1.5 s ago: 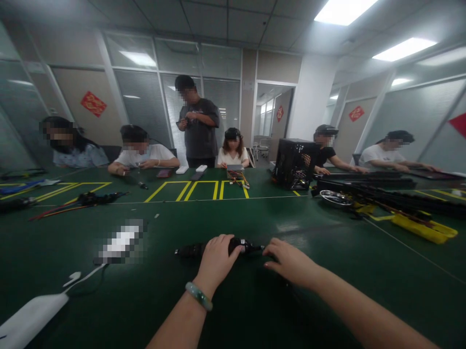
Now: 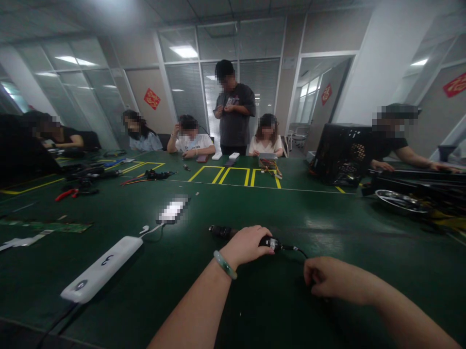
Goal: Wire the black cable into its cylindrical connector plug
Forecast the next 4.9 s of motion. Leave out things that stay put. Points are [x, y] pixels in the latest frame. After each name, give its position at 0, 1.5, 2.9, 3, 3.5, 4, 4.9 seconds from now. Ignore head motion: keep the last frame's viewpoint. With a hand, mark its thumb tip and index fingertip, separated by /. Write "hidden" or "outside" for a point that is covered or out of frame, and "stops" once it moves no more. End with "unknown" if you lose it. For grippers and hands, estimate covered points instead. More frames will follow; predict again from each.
left hand: [274, 253]/[271, 239] [265, 255]/[266, 239] [283, 258]/[284, 247] [284, 257]/[286, 249] [282, 253]/[282, 249] stops
right hand: [317, 290]/[308, 284] [316, 244]/[313, 244] [310, 268]/[309, 267] [309, 275]/[311, 274] [291, 254]/[291, 256] [295, 259]/[294, 261] [296, 260]/[294, 263]

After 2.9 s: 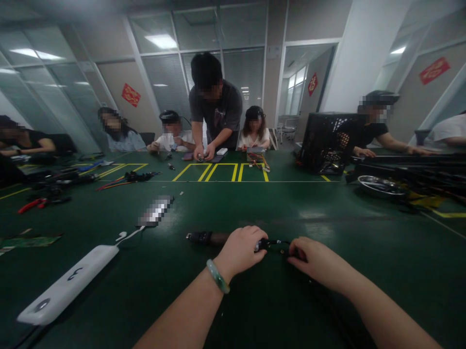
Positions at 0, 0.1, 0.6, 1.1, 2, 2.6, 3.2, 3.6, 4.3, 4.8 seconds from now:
right hand: [293, 260]/[293, 258] [293, 267]/[295, 265] [275, 247]/[275, 249] [280, 252]/[279, 254] [281, 252]/[279, 256] [280, 249]/[280, 251] [277, 249]/[276, 252] stops

